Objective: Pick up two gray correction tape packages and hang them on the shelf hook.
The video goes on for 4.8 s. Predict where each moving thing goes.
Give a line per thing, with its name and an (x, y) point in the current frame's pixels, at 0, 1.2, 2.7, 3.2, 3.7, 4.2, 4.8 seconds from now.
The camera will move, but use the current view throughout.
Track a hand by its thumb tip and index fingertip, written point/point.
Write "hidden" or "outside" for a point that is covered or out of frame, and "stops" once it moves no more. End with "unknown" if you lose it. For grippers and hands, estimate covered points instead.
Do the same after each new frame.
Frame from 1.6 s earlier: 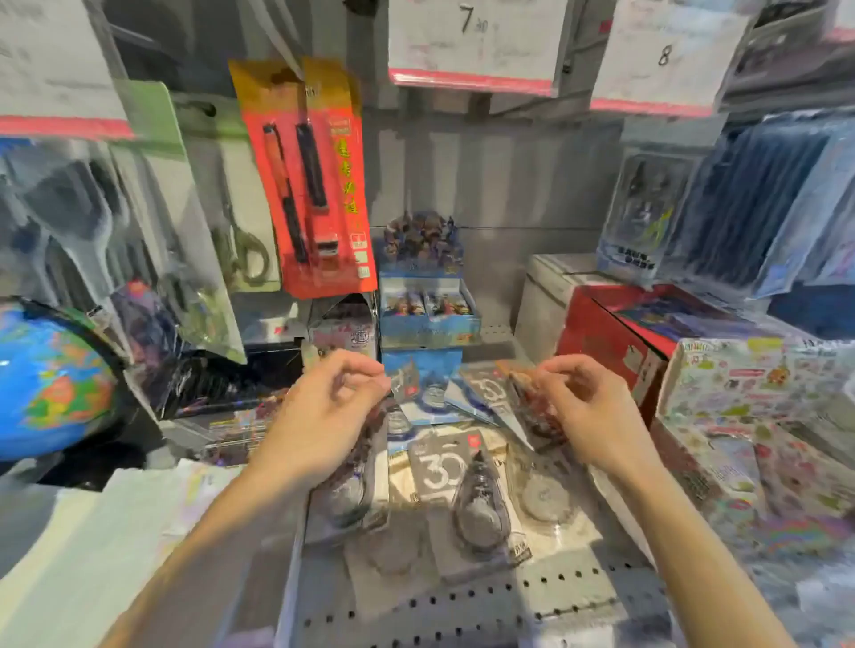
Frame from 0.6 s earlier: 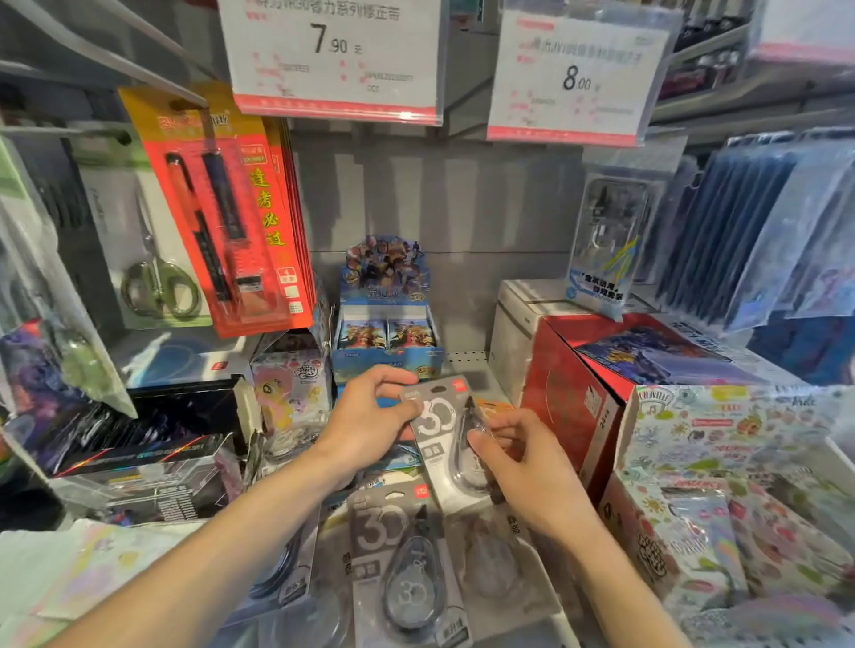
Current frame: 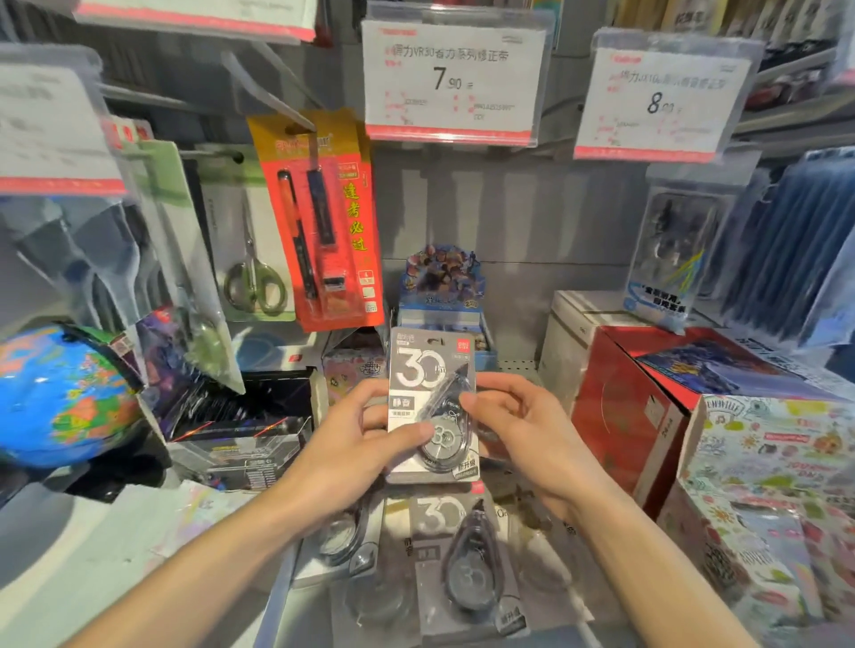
gray correction tape package: (433, 405) (380, 440) outside outside outside (828, 179) (818, 254)
gray correction tape package: (464, 564) (463, 514) outside hidden hidden outside hidden
white 6.00 price tag: hidden hidden outside outside outside (825, 53) (825, 53)
left hand: (430, 436)/(414, 397) (374, 465)/(365, 422) outside/(836, 171) outside outside/(794, 78) (705, 241)/(709, 149) (725, 296)/(692, 224)
right hand: (462, 396)/(468, 380) (459, 508)/(481, 442) outside outside outside/(849, 137) (722, 187)/(731, 156) (763, 260)/(745, 260)

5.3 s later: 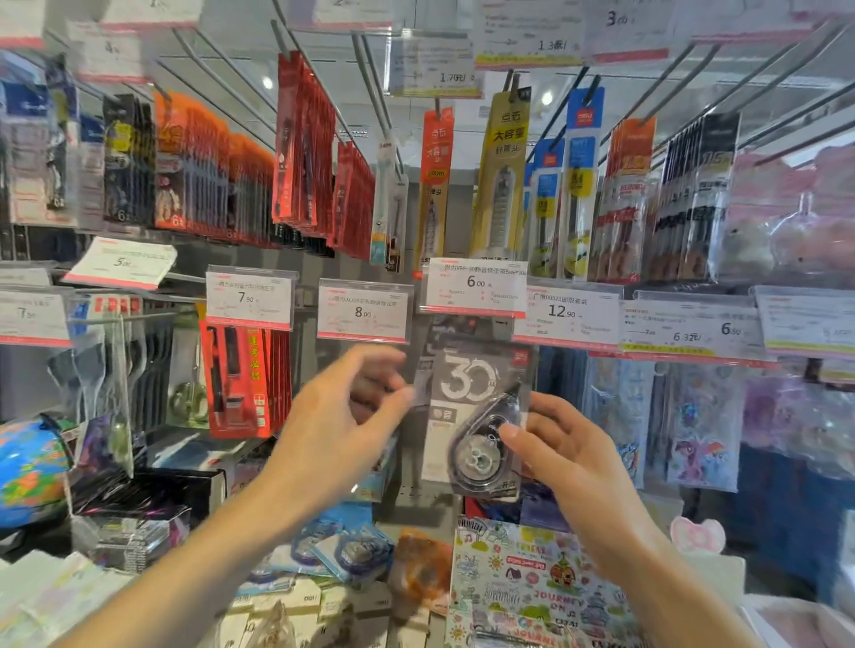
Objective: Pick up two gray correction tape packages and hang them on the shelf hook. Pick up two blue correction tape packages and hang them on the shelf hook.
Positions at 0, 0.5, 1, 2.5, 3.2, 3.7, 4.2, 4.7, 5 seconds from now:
gray correction tape package: (477, 415) (484, 407) (467, 380) (453, 365) stops
left hand: (412, 389)/(410, 360) (424, 291)/(429, 279) (426, 294)/(431, 277) (435, 373)/(425, 335) (410, 425)/(411, 410) (345, 552)/(349, 538) (155, 508)/(160, 497) (152, 532)/(157, 522) (207, 584)/(232, 554)
right hand: (508, 433)/(505, 400) (514, 421)/(517, 387) (491, 393)/(501, 357) (473, 366)/(476, 341) (549, 438)/(540, 434) (530, 580)/(520, 578) (364, 519)/(356, 514) (310, 534)/(304, 534) (317, 542)/(324, 534)

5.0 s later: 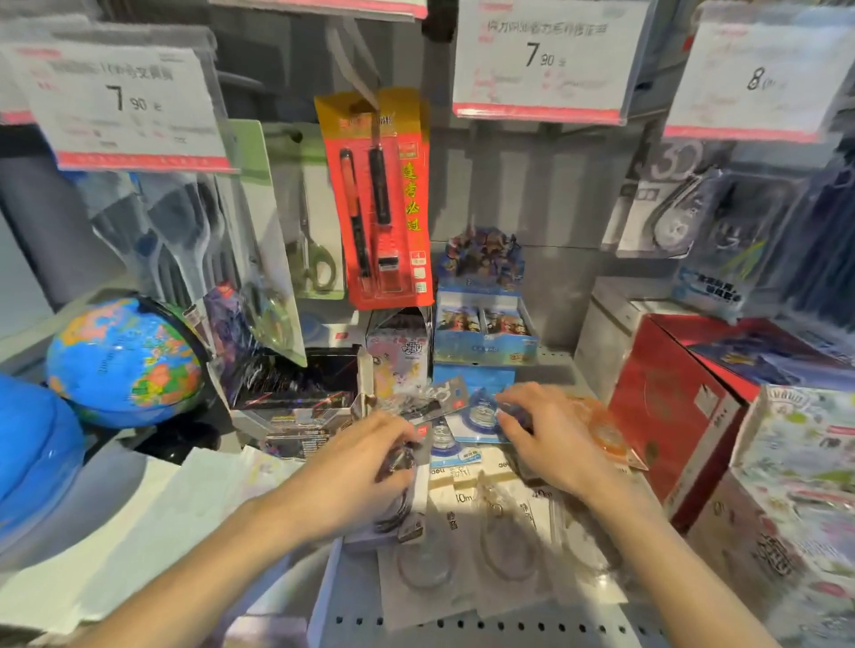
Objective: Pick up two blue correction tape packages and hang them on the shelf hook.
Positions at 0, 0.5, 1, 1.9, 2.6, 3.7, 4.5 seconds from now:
gray correction tape package: (394, 488) (401, 488) (435, 475) (397, 413) (379, 413) (400, 393) (568, 351)
gray correction tape package: (427, 402) (427, 402) (427, 402) (427, 402) (442, 380) (452, 413) (730, 350)
left hand: (416, 467)/(424, 434) (426, 482)/(427, 431) (441, 464)/(436, 407) (389, 431)/(374, 374) (381, 424)/(360, 370) (427, 416)/(400, 369) (579, 373)/(551, 323)
right hand: (499, 413)/(497, 403) (504, 424)/(498, 426) (477, 441)/(471, 417) (489, 394)/(484, 404) (470, 377)/(470, 360) (465, 424)/(471, 407) (722, 362)/(707, 328)

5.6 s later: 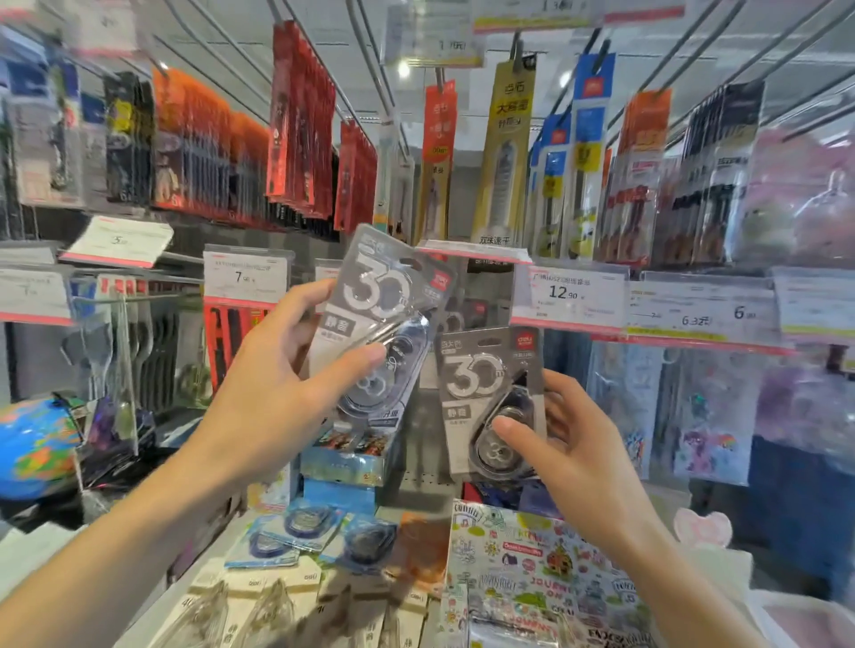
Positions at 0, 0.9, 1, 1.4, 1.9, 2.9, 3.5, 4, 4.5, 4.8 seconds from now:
gray correction tape package: (381, 327) (356, 323) (353, 331) (360, 342) (424, 387) (479, 388) (464, 362) stops
gray correction tape package: (492, 404) (461, 367) (464, 369) (467, 354) (464, 322) stops
left hand: (379, 353)/(365, 287) (363, 347)/(344, 285) (361, 351)/(341, 294) (363, 358)/(347, 314) (409, 396)/(398, 357) (428, 268)/(424, 252) (418, 263)/(423, 258) (407, 359)/(410, 344) (422, 378)/(419, 350) (426, 386)/(423, 345)
right hand: (500, 419)/(510, 375) (463, 369)/(505, 326) (467, 371)/(512, 324) (463, 352)/(491, 317) (484, 397)/(478, 391) (505, 405)/(519, 352) (488, 375)/(504, 325) (483, 377)/(507, 327) (491, 374)/(509, 328) (493, 371)/(505, 337)

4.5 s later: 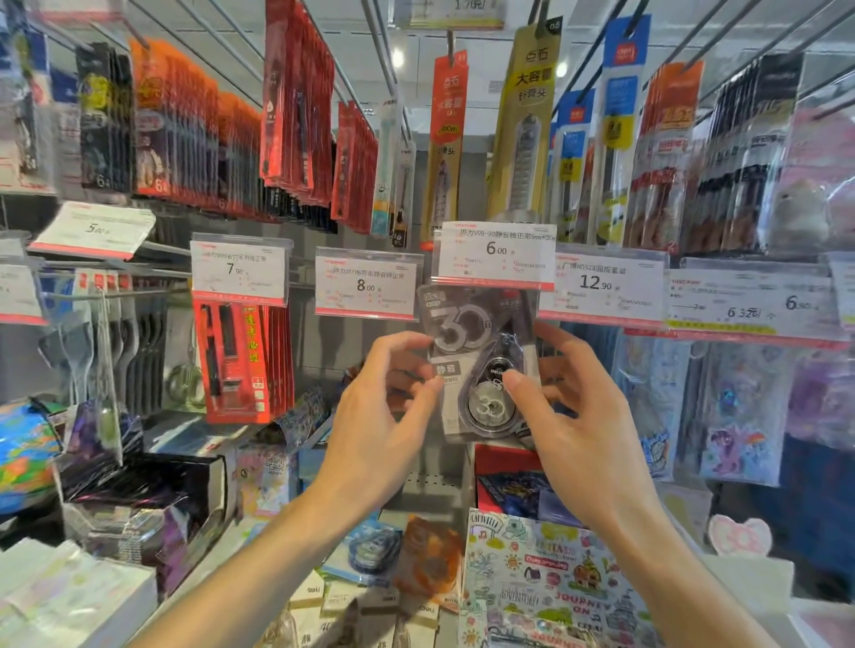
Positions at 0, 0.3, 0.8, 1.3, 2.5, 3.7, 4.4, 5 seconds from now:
gray correction tape package: (481, 363) (478, 363) (461, 350) (463, 348) (476, 342) stops
blue correction tape package: hidden hidden hidden hidden hidden (315, 535) (309, 522) (296, 485)
left hand: (435, 378)/(431, 348) (439, 386)/(435, 342) (438, 355)/(424, 313) (442, 356)/(426, 319) (250, 527)/(268, 506) (304, 515)/(290, 505) (281, 552)/(291, 498) (271, 509)/(275, 470)
right hand: (511, 373)/(530, 323) (512, 369)/(523, 333) (485, 353)/(501, 326) (487, 356)/(485, 342) (450, 563)/(438, 552) (346, 559)/(354, 544) (328, 519)/(344, 503) (346, 484)/(358, 486)

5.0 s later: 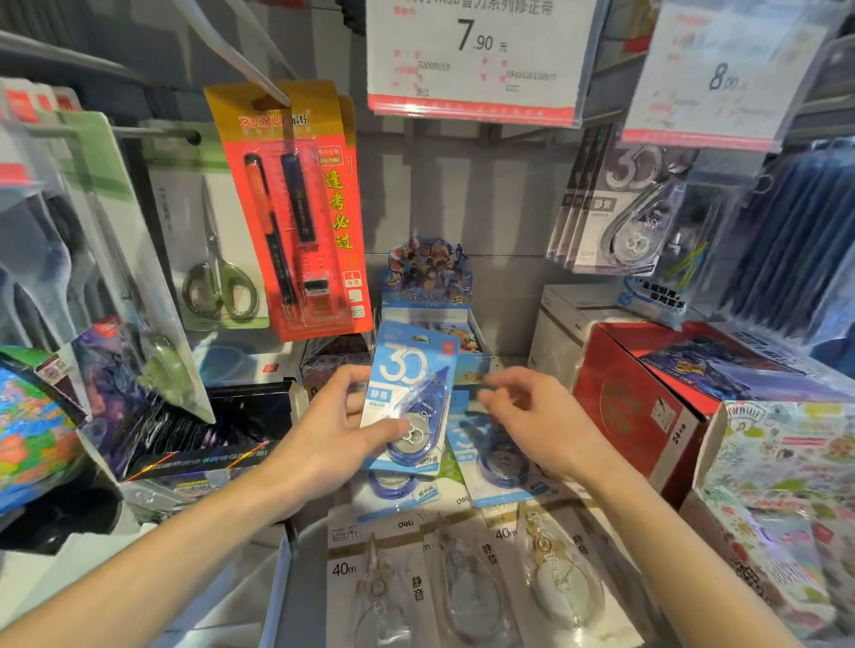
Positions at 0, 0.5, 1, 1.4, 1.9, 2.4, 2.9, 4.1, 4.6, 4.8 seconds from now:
blue correction tape package: (409, 398) (404, 401) (400, 391) (459, 399) (744, 303) outside outside (788, 224) (849, 261) outside
blue correction tape package: (497, 458) (473, 464) (483, 434) (571, 401) outside outside outside (752, 208) outside outside
left hand: (401, 432)/(385, 386) (398, 428)/(379, 385) (390, 426)/(373, 376) (458, 444)/(428, 371) (741, 357)/(688, 266) outside outside (785, 255)/(742, 202) outside/(829, 233) (853, 221)/(826, 184)
right hand: (481, 389)/(483, 388) (451, 475)/(488, 461) (475, 440)/(496, 404) (568, 409)/(587, 367) (851, 347)/outside outside outside (735, 240)/(717, 225) outside/(846, 248) outside

